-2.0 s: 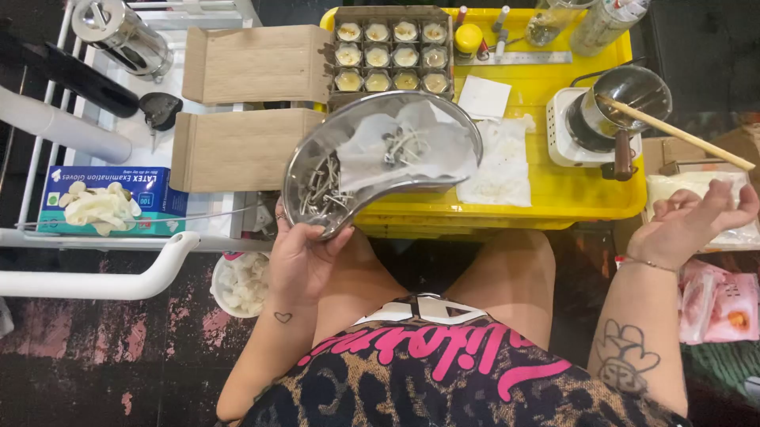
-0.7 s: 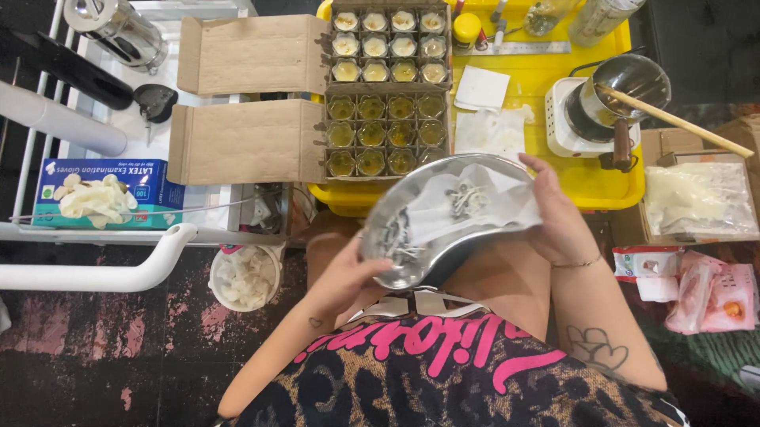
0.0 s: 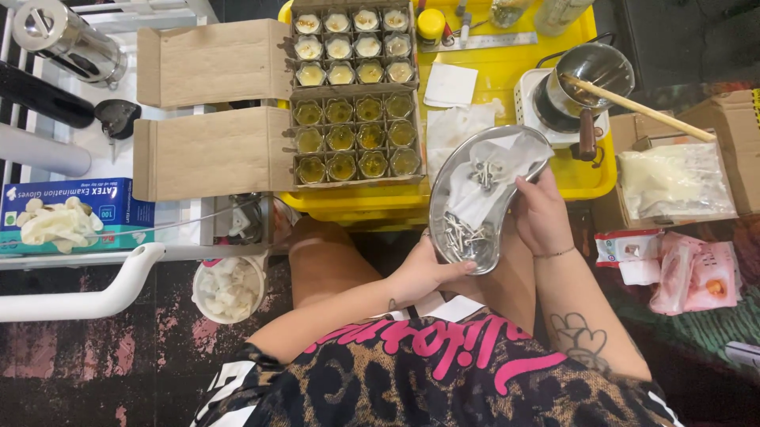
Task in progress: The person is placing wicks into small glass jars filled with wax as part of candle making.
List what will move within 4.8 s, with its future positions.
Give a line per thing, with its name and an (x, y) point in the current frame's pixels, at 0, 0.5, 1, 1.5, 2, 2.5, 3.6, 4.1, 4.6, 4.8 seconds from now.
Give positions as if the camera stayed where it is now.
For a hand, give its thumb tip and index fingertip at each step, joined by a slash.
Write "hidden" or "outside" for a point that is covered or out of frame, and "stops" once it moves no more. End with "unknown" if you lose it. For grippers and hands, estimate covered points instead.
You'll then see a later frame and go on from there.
steel kidney dish with wicks: (481, 193) (472, 171) (466, 163) (455, 165) stops
white wick with metal tab: hidden hidden hidden hidden hidden (464, 171) (450, 200) (439, 197) (307, 118) (296, 114)
left hand: (472, 264)/(461, 230) (488, 236)/(483, 218) (483, 226)/(475, 209) (464, 251)/(445, 222) (458, 255)/(439, 225) (446, 266)/(451, 259) (441, 192)/(440, 186) (426, 191)/(426, 186) (300, 116)/(295, 110) (289, 109)/(286, 102)
right hand: (520, 179)/(524, 150) (502, 150)/(503, 124) (491, 157)/(513, 126) (454, 148)/(459, 135) (460, 143)/(465, 139) (467, 173)/(470, 162) (465, 215)/(450, 212) (452, 218)/(444, 207) (456, 210)/(456, 192) (459, 209)/(460, 191)

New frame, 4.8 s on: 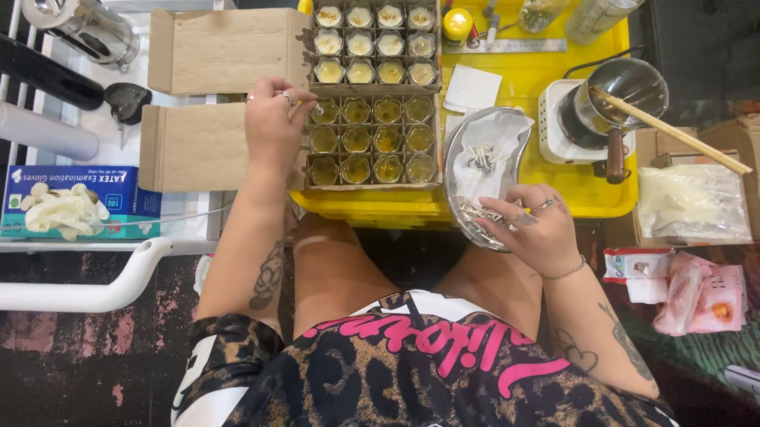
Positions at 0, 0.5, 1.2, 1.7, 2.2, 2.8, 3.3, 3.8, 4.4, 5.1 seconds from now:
left hand: (312, 102)/(309, 95) (321, 110)/(319, 103) (324, 108)/(322, 101) (322, 112)/(320, 105) (328, 109)/(326, 102) (317, 116)/(314, 109) (322, 120)/(319, 114) (314, 124)/(313, 118) (317, 114)/(316, 108) (315, 115)/(314, 109)

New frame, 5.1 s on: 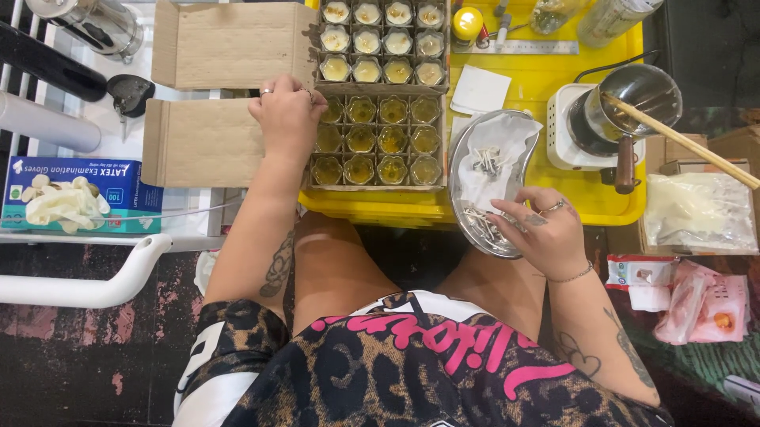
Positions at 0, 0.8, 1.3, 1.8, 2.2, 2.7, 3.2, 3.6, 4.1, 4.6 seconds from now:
white wick with metal tab: hidden hidden hidden hidden (492, 159) (496, 164) (499, 172) (499, 158) (497, 167) (499, 174)
left hand: (322, 110)/(321, 104) (321, 109)/(319, 103) (316, 116)/(315, 107) (365, 173)/(364, 161) (391, 181)/(390, 169) (452, 175)/(452, 162) (492, 172)/(491, 165) (491, 160)/(482, 156) (489, 169)/(481, 166) (489, 177)/(486, 172)
right hand: (491, 217)/(497, 203) (491, 216)/(495, 202) (509, 185)/(514, 172) (493, 168)/(505, 161) (495, 169)/(502, 164) (502, 168)/(511, 161) (499, 191)/(503, 184) (494, 184)/(508, 162) (497, 181)/(507, 170) (503, 187)/(512, 176)

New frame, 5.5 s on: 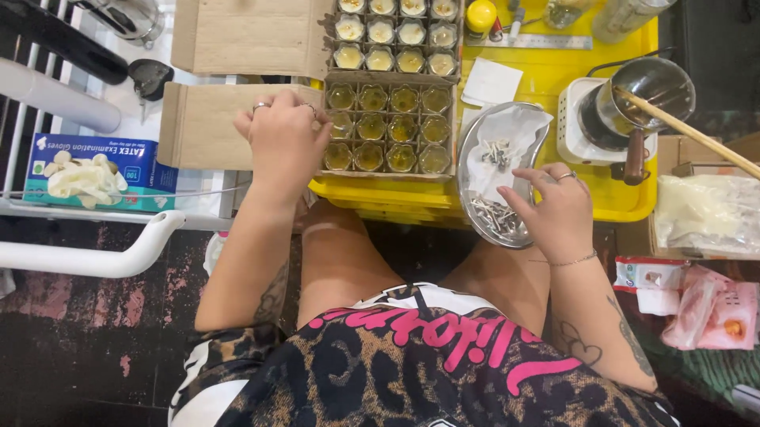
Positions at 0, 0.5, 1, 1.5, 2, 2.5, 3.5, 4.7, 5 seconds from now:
left hand: (327, 125)/(323, 124) (325, 120)/(320, 118) (325, 121)/(323, 122) (323, 119)/(322, 121) (322, 120)/(317, 118) (323, 120)/(316, 117) (335, 116)/(315, 115) (331, 105)/(313, 113) (329, 102)/(312, 112)

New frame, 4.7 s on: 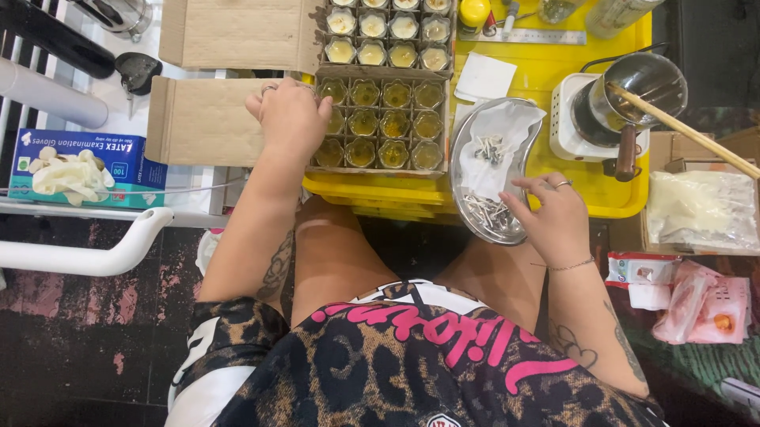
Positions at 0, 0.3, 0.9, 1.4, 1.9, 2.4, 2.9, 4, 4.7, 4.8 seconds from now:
left hand: (327, 102)/(309, 109) (325, 99)/(308, 109) (329, 101)/(314, 115) (328, 101)/(313, 115) (316, 102)/(308, 123) (320, 114)/(325, 122) (321, 113)/(327, 124) (325, 113)/(322, 136) (315, 111)/(317, 136) (313, 112)/(316, 138)
right hand: (503, 197)/(515, 184) (504, 197)/(516, 184) (504, 196)/(516, 183) (504, 196)/(516, 184) (504, 196)/(517, 185) (503, 196)/(514, 184) (503, 195)/(514, 184) (503, 191)/(514, 179) (506, 161)/(502, 144) (505, 156)/(506, 146)

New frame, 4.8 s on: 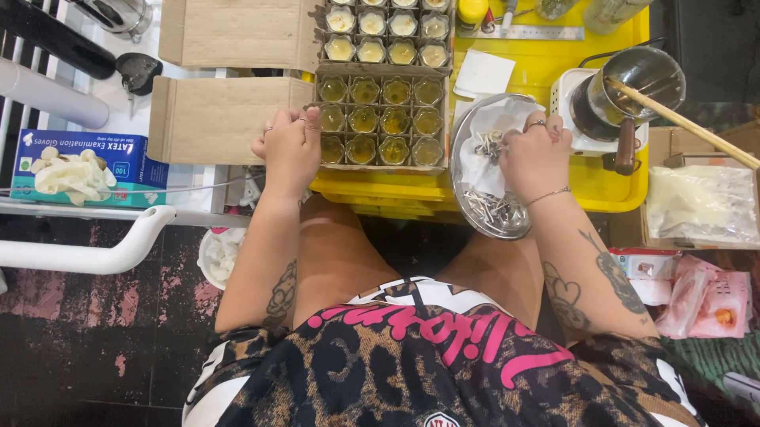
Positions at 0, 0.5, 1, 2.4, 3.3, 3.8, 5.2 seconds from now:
white wick with metal tab: hidden (503, 144) (518, 143) (457, 188) (452, 199) (451, 200) (440, 213)
left hand: (315, 111)/(317, 137) (307, 127)/(316, 124) (371, 140)/(372, 130) (441, 195)/(444, 188) (439, 206)/(443, 201) (437, 207)/(445, 201) (439, 217)/(446, 209)
right hand: (505, 154)/(505, 144) (511, 145)/(510, 147) (516, 150)/(525, 143) (471, 199)/(478, 179) (468, 197)/(471, 190) (471, 195)/(473, 193) (446, 226)/(448, 208)

